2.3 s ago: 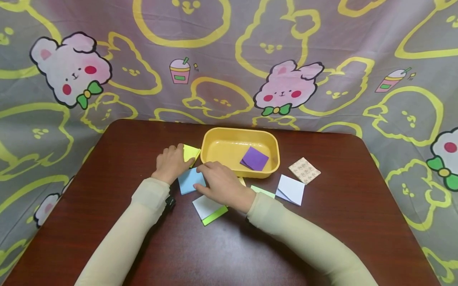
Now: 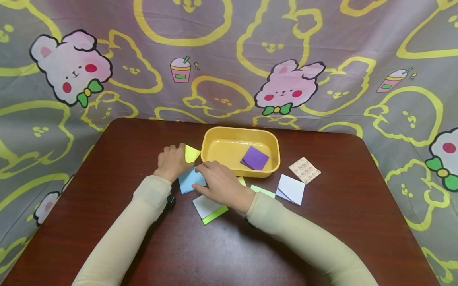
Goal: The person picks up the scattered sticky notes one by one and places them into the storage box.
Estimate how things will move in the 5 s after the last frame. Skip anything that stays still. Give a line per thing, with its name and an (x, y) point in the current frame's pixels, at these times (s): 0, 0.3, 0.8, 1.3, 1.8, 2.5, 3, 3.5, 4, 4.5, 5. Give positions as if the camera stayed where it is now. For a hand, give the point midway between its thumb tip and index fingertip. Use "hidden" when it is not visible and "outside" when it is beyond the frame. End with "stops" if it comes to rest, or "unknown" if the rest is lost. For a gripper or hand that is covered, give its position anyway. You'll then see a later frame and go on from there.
neon yellow sticky note pad: (189, 153) (188, 153) (186, 152) (183, 150) (183, 148) (182, 146) (183, 145) (186, 146) (188, 146) stops
left hand: (188, 156) (188, 154) (185, 153) (182, 151) (181, 148) (179, 147) (180, 147) (184, 147) (185, 148) stops
right hand: (194, 179) (194, 179) (194, 178) (192, 176) (192, 174) (197, 170) (202, 166) (208, 164) (210, 163) (213, 161) (216, 157)

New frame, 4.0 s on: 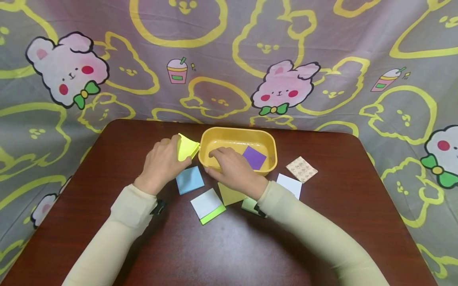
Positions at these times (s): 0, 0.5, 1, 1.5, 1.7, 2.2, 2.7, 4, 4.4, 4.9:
neon yellow sticky note pad: (185, 147) (186, 147) (189, 147) (193, 147) (195, 147) (200, 147) (206, 147) (218, 148) (221, 147) (224, 150)
left hand: (183, 149) (183, 148) (186, 148) (191, 147) (193, 147) (198, 147) (204, 147) (216, 149) (220, 149) (223, 150)
right hand: (207, 163) (210, 161) (213, 158) (218, 156) (219, 155) (223, 153) (226, 151) (233, 146) stops

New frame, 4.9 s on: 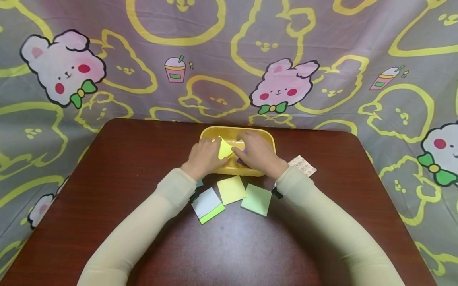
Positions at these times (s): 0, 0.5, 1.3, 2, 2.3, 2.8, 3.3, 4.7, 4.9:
left hand: (222, 150) (224, 151) (228, 155) (224, 153) (226, 150) (228, 146) (227, 146) (233, 152) (234, 152)
right hand: (235, 145) (235, 144) (237, 145) (235, 145) (235, 146) (238, 148) (239, 150) (248, 153) (251, 153)

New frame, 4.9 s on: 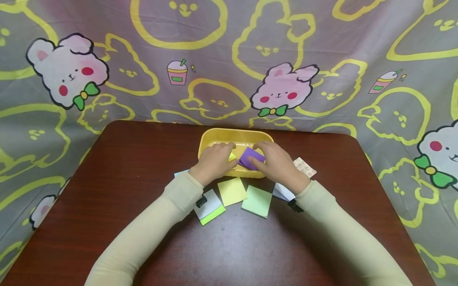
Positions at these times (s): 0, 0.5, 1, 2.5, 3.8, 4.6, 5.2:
left hand: (236, 154) (242, 155) (246, 156) (262, 163) (267, 168) stops
right hand: (252, 155) (258, 156) (266, 154) (288, 158) (296, 164) (299, 167) (302, 170)

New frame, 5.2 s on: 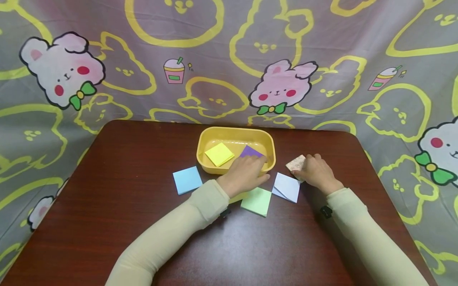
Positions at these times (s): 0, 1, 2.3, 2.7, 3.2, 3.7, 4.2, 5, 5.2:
beige patterned sticky note pad: (299, 168) (299, 166) (299, 164) (300, 163) (299, 162) (298, 162) (295, 161) stops
right hand: (300, 169) (301, 161) (305, 153) (305, 152) (304, 152) (301, 151) (300, 151) stops

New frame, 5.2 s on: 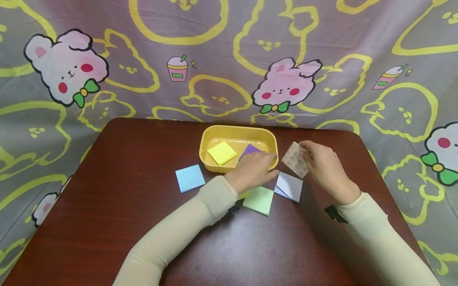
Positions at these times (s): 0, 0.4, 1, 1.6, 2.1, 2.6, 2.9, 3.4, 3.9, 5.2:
beige patterned sticky note pad: (296, 160) (294, 159) (292, 160) (287, 161) (285, 161) (284, 160) (283, 160) (280, 158) (276, 156) (271, 154)
left hand: (276, 166) (274, 162) (271, 161) (267, 161) (267, 158) (265, 154) (264, 154) (262, 153) (260, 153) (256, 152)
right hand: (300, 149) (298, 149) (296, 150) (291, 151) (289, 151) (288, 150) (287, 150) (284, 147) (278, 145) (273, 143)

